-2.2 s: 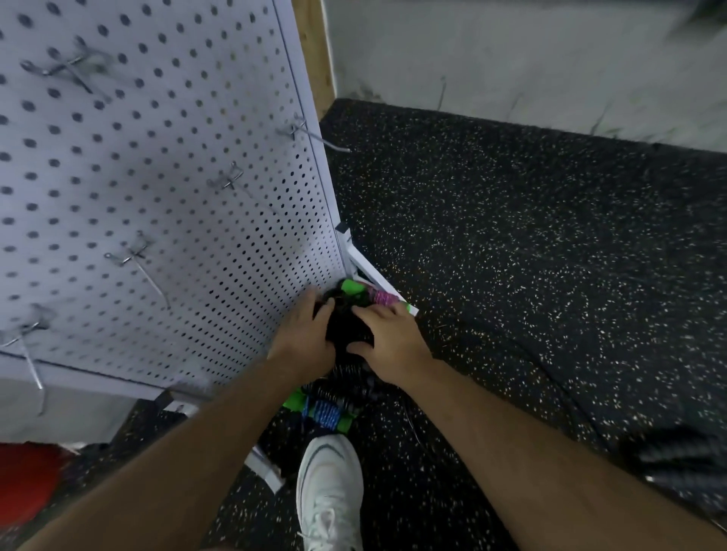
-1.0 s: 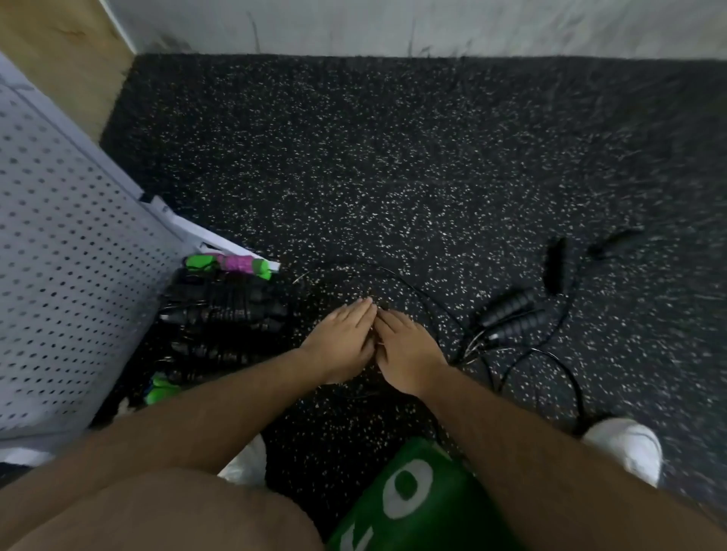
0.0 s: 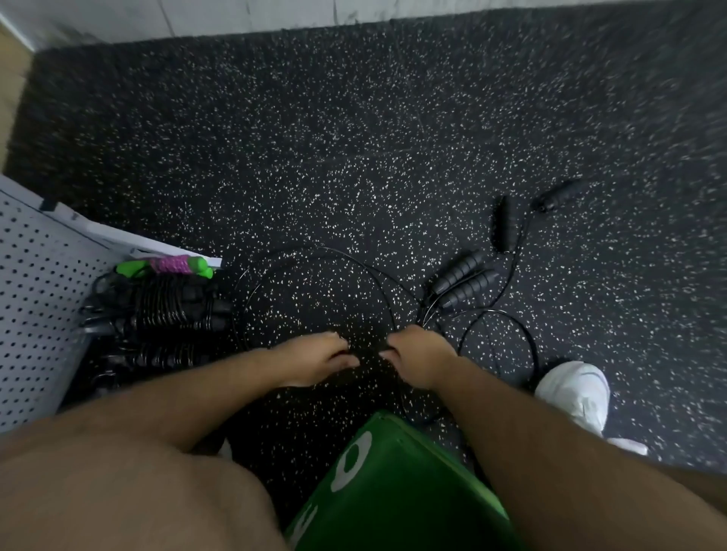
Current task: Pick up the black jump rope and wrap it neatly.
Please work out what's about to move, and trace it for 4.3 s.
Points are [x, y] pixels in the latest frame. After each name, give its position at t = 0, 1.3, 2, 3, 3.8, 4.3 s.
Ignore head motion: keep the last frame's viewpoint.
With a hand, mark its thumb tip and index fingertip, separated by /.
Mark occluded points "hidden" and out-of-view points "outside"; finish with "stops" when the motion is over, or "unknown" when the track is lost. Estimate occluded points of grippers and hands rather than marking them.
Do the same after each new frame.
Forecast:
black jump rope with foam handles: [505, 273] outside outside outside [341, 20] outside
left hand: [356, 360]/[337, 367] outside outside outside unknown
right hand: [382, 351]/[397, 359] [419, 62]/[409, 56] unknown

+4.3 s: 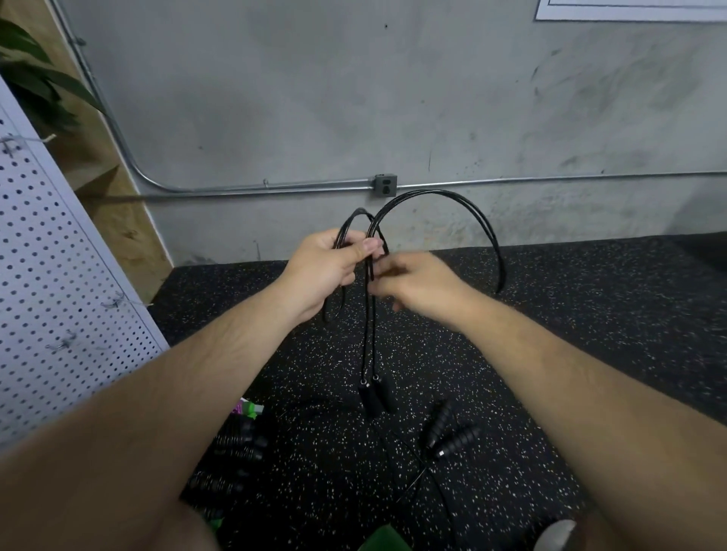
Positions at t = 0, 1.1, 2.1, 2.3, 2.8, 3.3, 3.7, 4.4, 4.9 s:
black jump rope with foam handles: [370, 278] [360, 306] [365, 317] [366, 321] [376, 316] [396, 320] [387, 319] [383, 284] [383, 279]
left hand: [373, 246]/[376, 249] [368, 246]/[372, 251] [372, 258]/[373, 258] [372, 262]/[373, 261] [359, 247]/[364, 270] [397, 297]/[401, 287] [397, 287]/[401, 276] [367, 262]/[346, 233] [368, 301]/[368, 255]
right hand: [369, 285]/[369, 283] [358, 287]/[360, 291] [360, 296]/[365, 297] [365, 278]/[369, 286] [376, 262]/[383, 277] [394, 252]/[397, 263] [395, 257]/[397, 270] [400, 320]/[402, 271] [402, 302]/[403, 255]

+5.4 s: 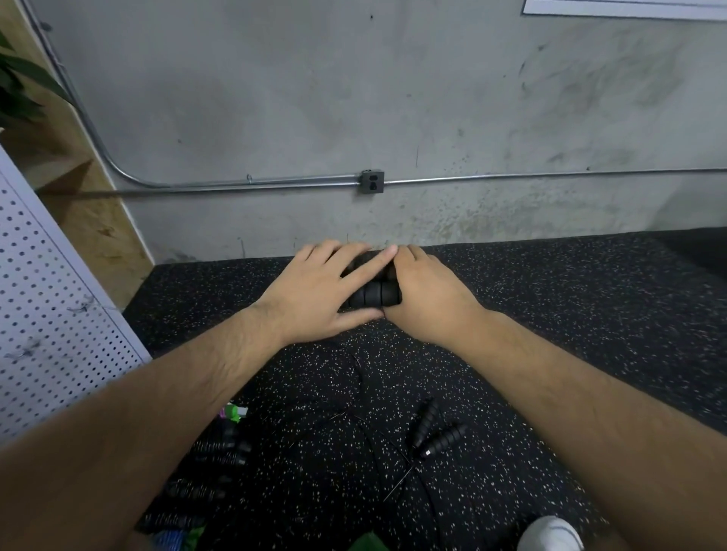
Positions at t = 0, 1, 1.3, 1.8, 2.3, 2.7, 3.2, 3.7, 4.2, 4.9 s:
black jump rope with foam handles: [375, 286] [324, 253] [298, 253] [326, 295] [341, 301] [364, 311] [322, 274] [351, 336] [360, 287] [354, 315]
left hand: [376, 309]/[386, 244] [317, 271]/[320, 220] [295, 273]/[299, 221] [313, 318]/[340, 274] [330, 319]/[324, 257] [351, 334]/[345, 269] [313, 294]/[303, 242] [338, 354]/[341, 296] [351, 309]/[341, 250] [348, 331]/[346, 281]
right hand: [379, 298]/[387, 258] [252, 323]/[252, 333] [313, 303]/[321, 322] [353, 286]/[370, 302] [371, 287]/[366, 289] [380, 274]/[365, 271] [336, 327]/[345, 348] [374, 281]/[372, 286] [359, 317]/[357, 338] [370, 280]/[387, 298]

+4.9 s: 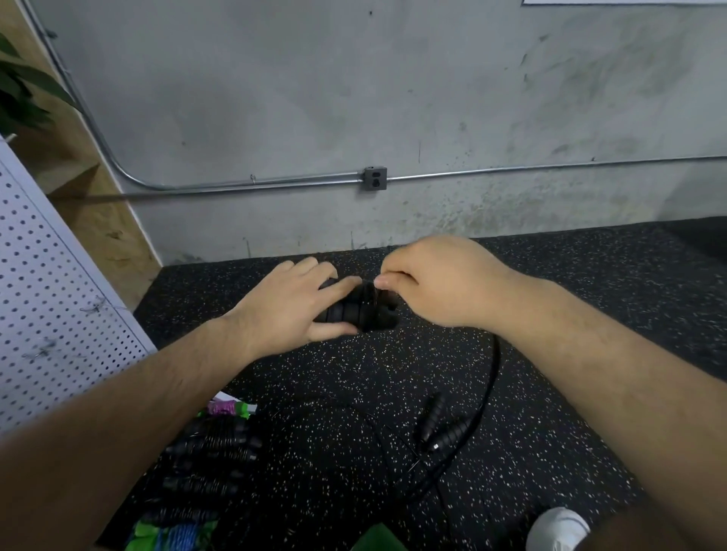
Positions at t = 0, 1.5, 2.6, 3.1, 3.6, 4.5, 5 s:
black jump rope with foam handles: [359, 309] [340, 248] [355, 260] [344, 295] [390, 340] [340, 289] [397, 341]
left hand: [354, 325]/[351, 276] [332, 276]/[322, 225] [344, 289]/[335, 233] [327, 321]/[341, 270] [367, 371]/[389, 309] [317, 315]/[332, 266] [365, 371]/[385, 307]
right hand: [375, 274]/[392, 291] [357, 301]/[353, 325] [357, 305]/[354, 325] [376, 274]/[383, 289] [391, 272]/[399, 276] [373, 287]/[389, 301] [382, 282]/[385, 285]

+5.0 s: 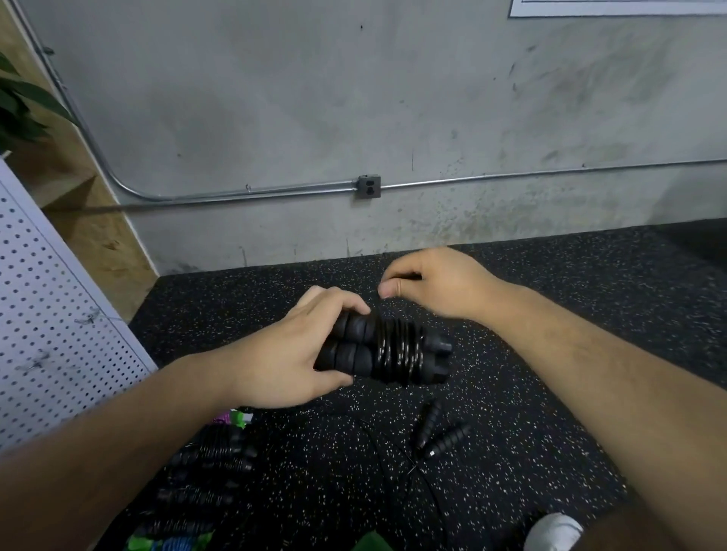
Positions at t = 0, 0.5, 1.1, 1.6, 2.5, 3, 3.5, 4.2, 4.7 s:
black jump rope with foam handles: [384, 348] [337, 285] [379, 344] [330, 263] [302, 253] [310, 251] [313, 251] [310, 247] [323, 247]
left hand: [353, 378]/[371, 314] [315, 313]/[318, 260] [350, 360]/[366, 305] [331, 295]/[318, 255] [289, 263]/[297, 219] [292, 257]/[300, 220] [304, 271]/[309, 222] [311, 285]/[311, 217] [322, 289]/[322, 218]
right hand: [369, 290]/[373, 293] [326, 358]/[339, 374] [370, 285]/[363, 287] [329, 315]/[320, 319] [320, 273]/[311, 238] [332, 282]/[323, 285] [326, 291]/[322, 280] [331, 296]/[321, 291] [334, 278]/[326, 268]

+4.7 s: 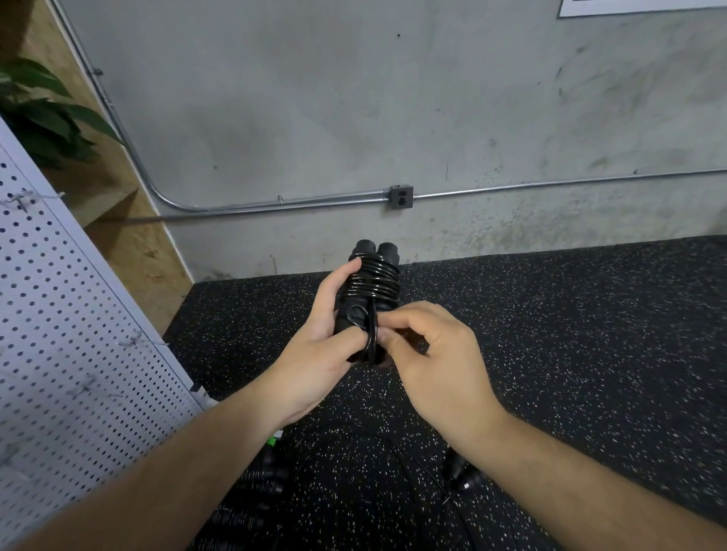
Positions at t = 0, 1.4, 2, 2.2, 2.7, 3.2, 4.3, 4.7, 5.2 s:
black jump rope with foam handles: [369, 296] [389, 357] [333, 337] [301, 341] [209, 444] outside hidden hidden hidden
black jump rope with foam handles: [460, 475] [460, 475] [460, 475] [460, 475] [460, 475] [460, 475] [460, 475] [456, 479] [408, 438]
left hand: [367, 341]/[369, 264] [366, 334]/[375, 313] [301, 312]/[310, 292] [297, 355]/[301, 306] [199, 467]/[201, 420] outside/[201, 532] [406, 519]/[409, 486] [400, 514]/[403, 490] [402, 481]/[396, 468]
right hand: [381, 331]/[373, 321] [389, 300]/[387, 306] [334, 370]/[325, 300] [309, 374]/[300, 308] [222, 466]/[221, 410] outside/[219, 526] [412, 508]/[427, 467] [409, 515]/[418, 505] [412, 430]/[418, 431]

